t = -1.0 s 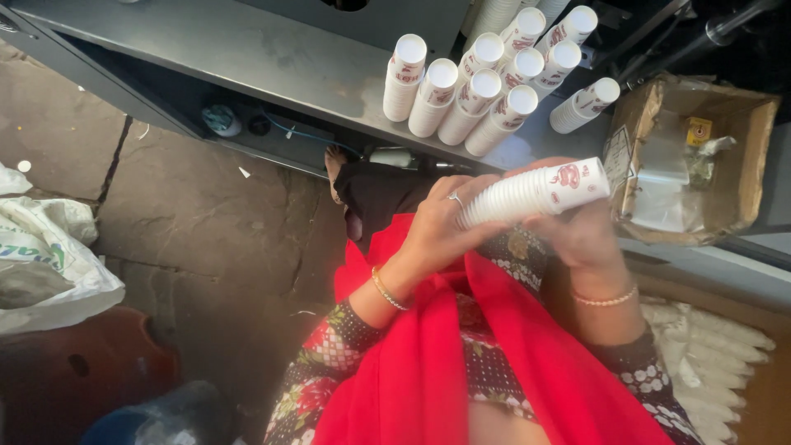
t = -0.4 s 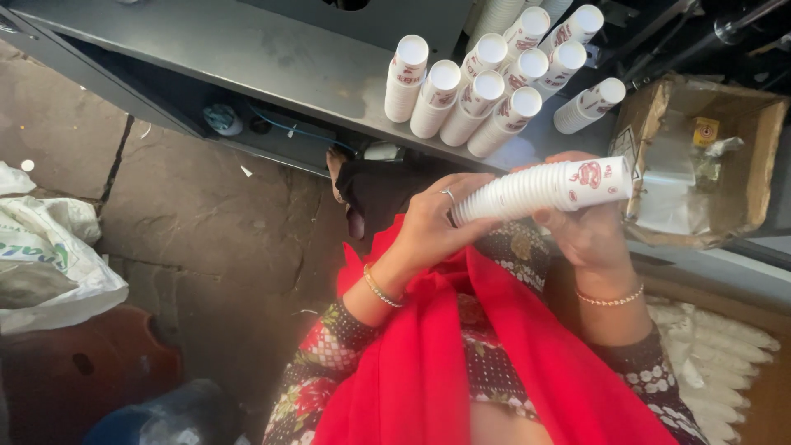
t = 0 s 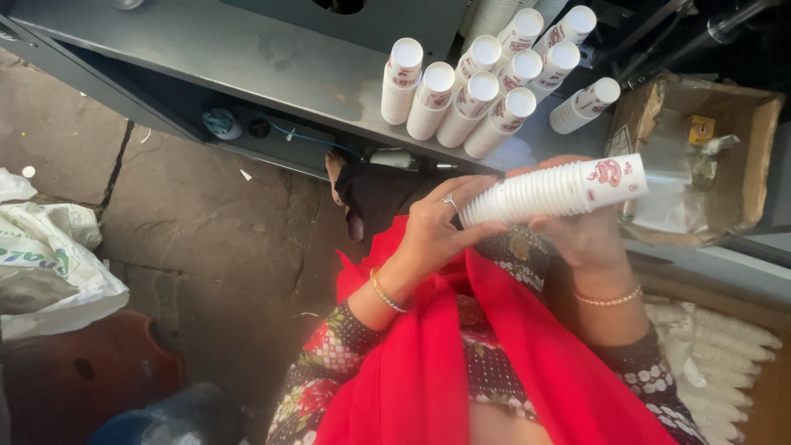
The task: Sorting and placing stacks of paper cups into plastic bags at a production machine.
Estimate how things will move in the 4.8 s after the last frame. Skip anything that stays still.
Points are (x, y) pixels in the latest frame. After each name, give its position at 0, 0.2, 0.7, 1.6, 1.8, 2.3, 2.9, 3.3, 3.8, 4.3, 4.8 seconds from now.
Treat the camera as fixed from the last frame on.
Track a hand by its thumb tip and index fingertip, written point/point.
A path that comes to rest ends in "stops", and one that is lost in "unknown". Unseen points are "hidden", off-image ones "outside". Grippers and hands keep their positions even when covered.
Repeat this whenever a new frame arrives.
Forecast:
stack of white printed paper cups: (552, 192) (579, 186) (597, 188) (537, 153) (539, 152) (495, 131) (497, 129) (492, 125) (507, 123) stops
stack of white printed paper cups: (501, 122) (501, 122) (501, 122) (495, 123) (526, 106) (539, 91) stops
tall stack of white printed paper cups: hidden hidden hidden hidden hidden hidden hidden outside outside outside (645, 63)
left hand: (502, 227)/(489, 178) (507, 231)/(492, 180) (501, 218)/(500, 180) (481, 166)/(484, 154) (492, 156)/(499, 151) (459, 172)/(456, 174) (466, 170)/(464, 170) (472, 166)/(470, 168) (467, 169)/(466, 169) (469, 169)/(468, 167) (499, 122)/(503, 109)
right hand: (533, 220)/(551, 167) (558, 211)/(575, 166) (565, 205)/(597, 162) (516, 175)/(535, 145) (514, 177)/(536, 146) (484, 156)/(495, 132) (530, 141)/(532, 123) (504, 124)/(513, 115) outside outside (568, 120)/(602, 78)

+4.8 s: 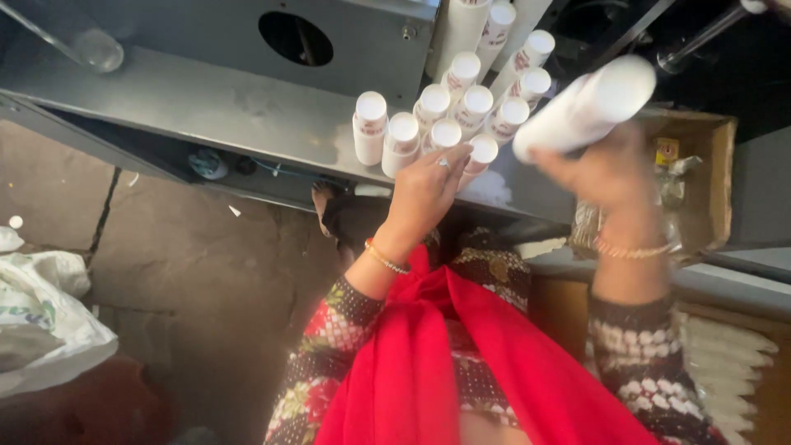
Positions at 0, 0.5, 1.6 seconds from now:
tall stack of white printed paper cups: (581, 111) (502, 177) (513, 167)
left hand: (463, 160)/(467, 149) (467, 178)/(467, 166) (505, 200)/(495, 209)
right hand: (530, 153)/(557, 114) (473, 204)/(493, 181) (577, 133)/(609, 106)

